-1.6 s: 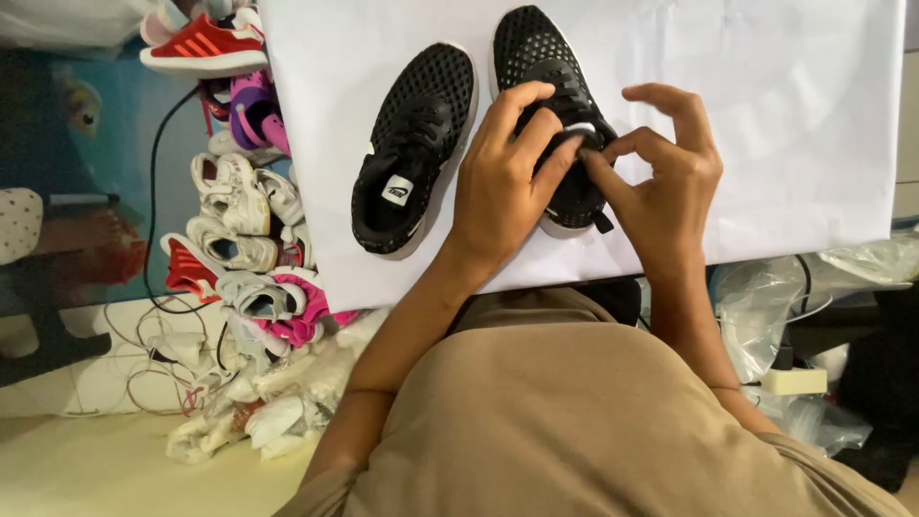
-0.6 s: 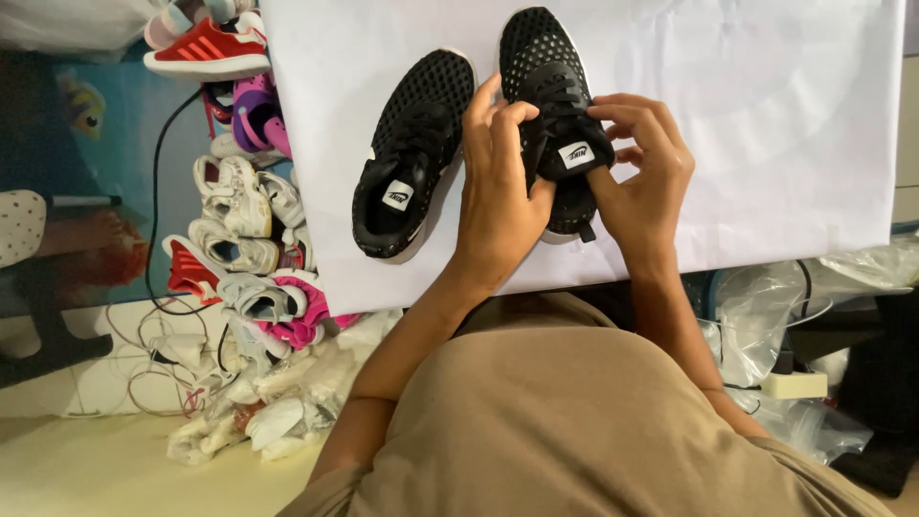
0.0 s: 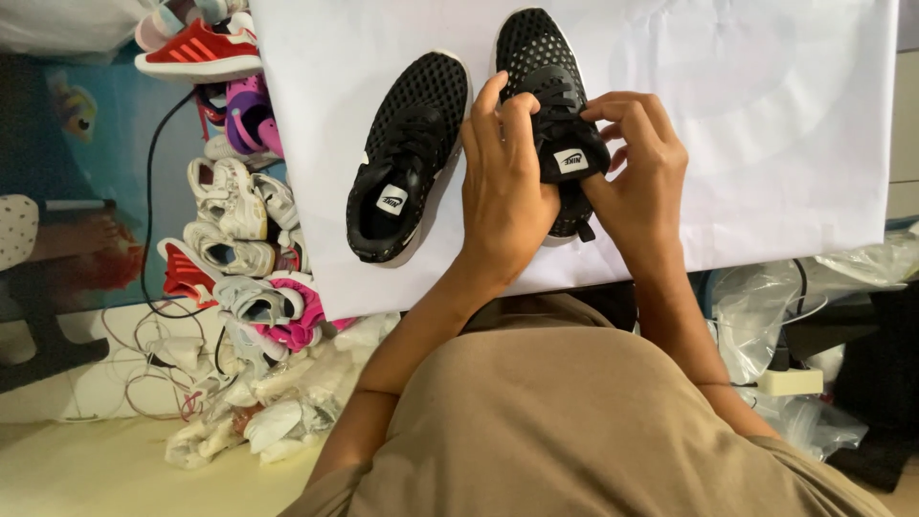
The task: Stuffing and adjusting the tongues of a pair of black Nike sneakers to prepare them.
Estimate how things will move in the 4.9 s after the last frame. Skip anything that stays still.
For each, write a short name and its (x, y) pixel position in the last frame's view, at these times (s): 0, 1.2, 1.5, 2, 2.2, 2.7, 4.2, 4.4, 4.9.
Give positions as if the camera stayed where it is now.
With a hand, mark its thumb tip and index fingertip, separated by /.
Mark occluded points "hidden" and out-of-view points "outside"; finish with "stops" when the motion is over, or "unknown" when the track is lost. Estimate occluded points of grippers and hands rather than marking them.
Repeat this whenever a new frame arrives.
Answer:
black Nike mesh sneaker: (551, 122) (554, 123) (555, 123) (557, 123) (558, 123) (551, 122) (544, 117) (550, 109) (557, 101)
left hand: (520, 175)/(535, 112) (539, 163)/(540, 104) (546, 160)/(542, 100) (539, 142)/(542, 99) (527, 156)/(541, 94) (536, 168)/(507, 149) (536, 154)/(510, 155) (527, 159)/(515, 153) (516, 181)/(515, 153)
right hand: (598, 162)/(587, 122) (590, 169)/(588, 126) (589, 168)/(590, 128) (589, 155)/(587, 125) (592, 155)/(589, 124) (581, 141)/(589, 116) (572, 140)/(587, 101) (572, 144)/(596, 84) (556, 148)/(606, 70)

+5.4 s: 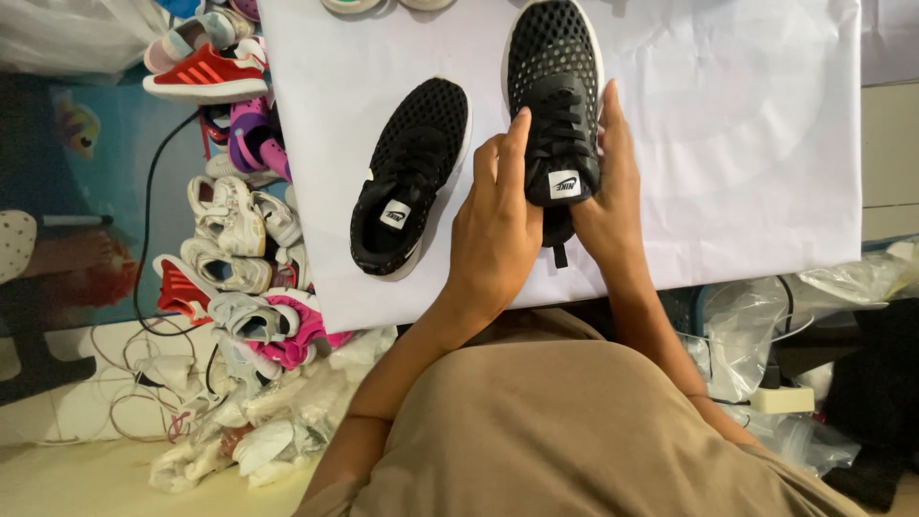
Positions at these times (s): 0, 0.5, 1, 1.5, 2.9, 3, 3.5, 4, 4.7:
black Nike mesh sneaker: (556, 121) (543, 133) (532, 152) (531, 152) (533, 143) (533, 143) (541, 150) (529, 152) (527, 157)
left hand: (518, 195)/(521, 115) (530, 180)/(514, 129) (534, 116)/(454, 55) (529, 114)/(473, 53) (522, 188)/(530, 162) (520, 187)/(527, 166) (524, 184)/(541, 172) (524, 194)/(526, 184) (541, 191)/(514, 198)
right hand: (565, 154)/(615, 86) (575, 170)/(566, 124) (596, 202)/(569, 211) (580, 209)/(600, 152) (556, 184)/(564, 200) (557, 193)/(560, 199) (560, 191)/(574, 180) (571, 173)/(579, 180) (572, 189)/(569, 186)

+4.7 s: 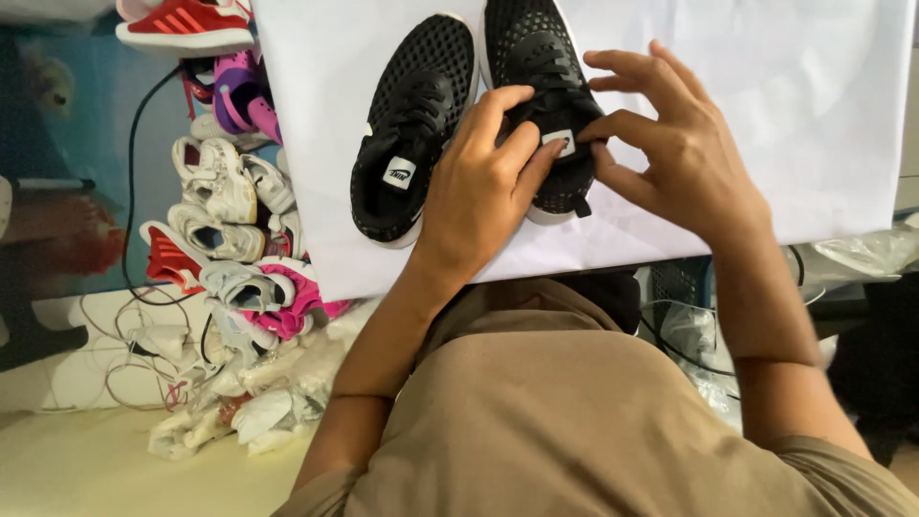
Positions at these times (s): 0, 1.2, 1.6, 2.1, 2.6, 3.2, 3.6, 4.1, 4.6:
left hand: (558, 141)/(527, 149) (531, 149)/(543, 166) (528, 163)/(548, 161) (594, 235)/(565, 181) (594, 223)/(542, 175) (593, 246)/(545, 167) (594, 248)/(546, 164) (535, 152)/(557, 131) (549, 168)/(543, 150)
right hand: (591, 140)/(589, 137) (585, 140)/(576, 138) (572, 141)/(574, 134) (568, 135)/(566, 131) (571, 135)/(556, 120) (573, 130)/(553, 100) (572, 128)/(552, 100) (573, 122)/(584, 83) (564, 112)/(597, 43)

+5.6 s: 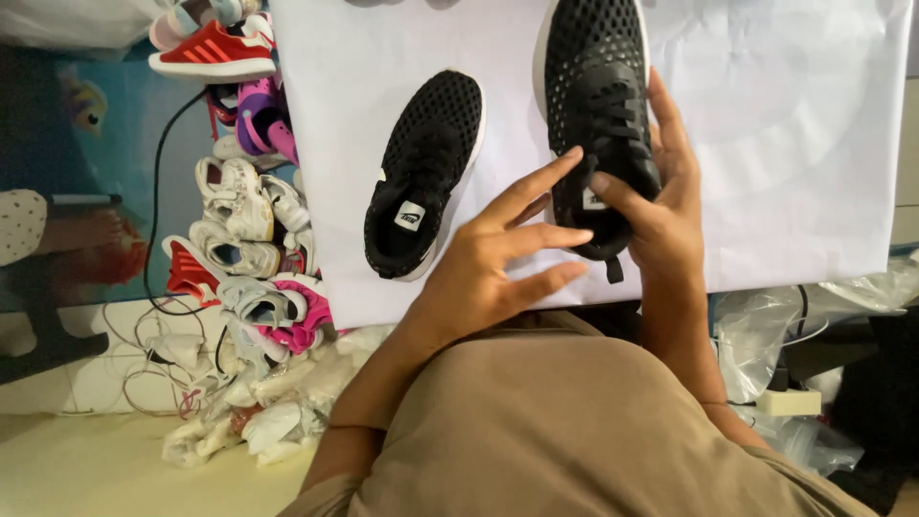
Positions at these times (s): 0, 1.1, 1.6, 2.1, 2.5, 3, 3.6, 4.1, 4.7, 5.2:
black Nike mesh sneaker: (600, 118) (565, 152) (543, 143) (563, 135) (568, 135) (603, 118) (598, 124) (604, 116) (592, 114) (561, 117)
left hand: (583, 268)/(595, 236) (581, 145)/(532, 71) (560, 136)/(507, 80) (583, 180)/(506, 64) (580, 184)/(533, 94) (579, 251)/(501, 111) (566, 190)/(549, 125) (562, 167)/(562, 123) (542, 163)/(557, 142) (543, 165)/(527, 148)
right hand: (595, 177)/(650, 75) (563, 218)/(628, 88) (562, 205)/(570, 151) (568, 189)/(580, 161) (573, 195)/(581, 163) (612, 167)/(598, 155) (600, 173)/(596, 131) (602, 174)/(601, 144) (587, 166)/(593, 151) (570, 157)/(583, 120)

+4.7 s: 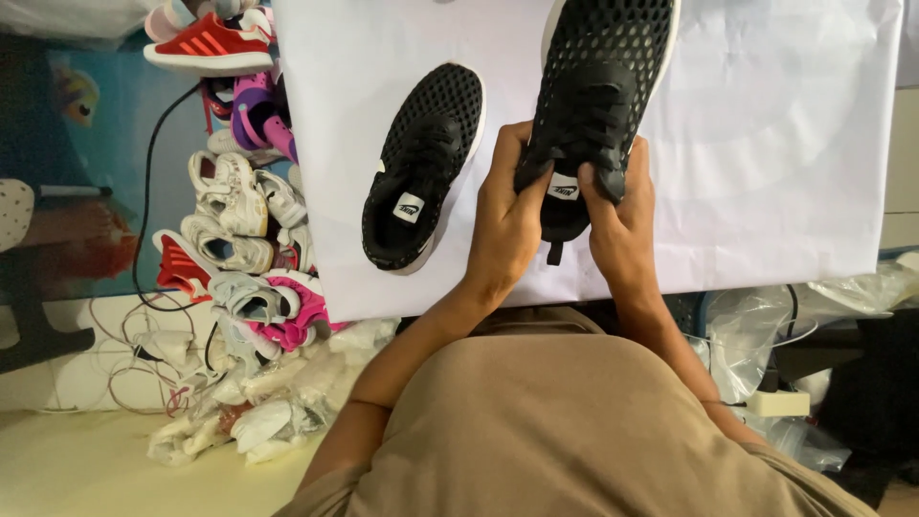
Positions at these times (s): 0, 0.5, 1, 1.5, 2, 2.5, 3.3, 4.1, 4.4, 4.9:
black Nike mesh sneaker: (593, 109) (561, 113) (559, 127) (552, 133) (560, 136) (549, 140) (548, 136) stops
left hand: (543, 157)/(558, 136) (544, 159)/(527, 143) (331, 200)/(339, 178) (383, 193)/(374, 185) (399, 197)/(397, 180) (518, 243)/(543, 225) (538, 234)/(554, 216) (552, 238)/(556, 214) stops
right hand: (587, 161)/(593, 147) (570, 152)/(583, 116) (578, 150)/(602, 105) (602, 149)/(599, 127) (574, 191)/(567, 164) (577, 158)/(603, 158) (566, 176)/(572, 189) (571, 181)/(572, 197) (561, 204)/(583, 190) (564, 185)/(565, 159)

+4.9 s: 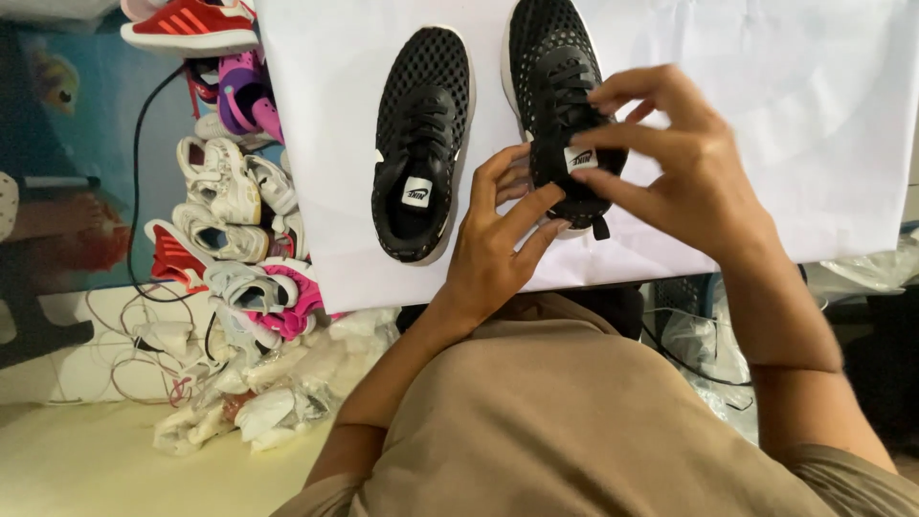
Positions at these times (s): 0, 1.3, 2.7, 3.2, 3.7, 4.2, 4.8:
black Nike mesh sneaker: (563, 111) (590, 90) (573, 120) stops
left hand: (562, 220)/(564, 193) (578, 166)/(544, 179) (573, 172)/(527, 185) (469, 255)/(483, 262) (347, 275)/(382, 286) (350, 252)/(386, 267) (348, 242)/(378, 260)
right hand: (573, 167)/(574, 138) (618, 134)/(617, 98) (604, 160)/(670, 87) (569, 231)/(589, 191) (565, 224)/(576, 192) (569, 237)/(587, 203) (561, 244)/(580, 203)

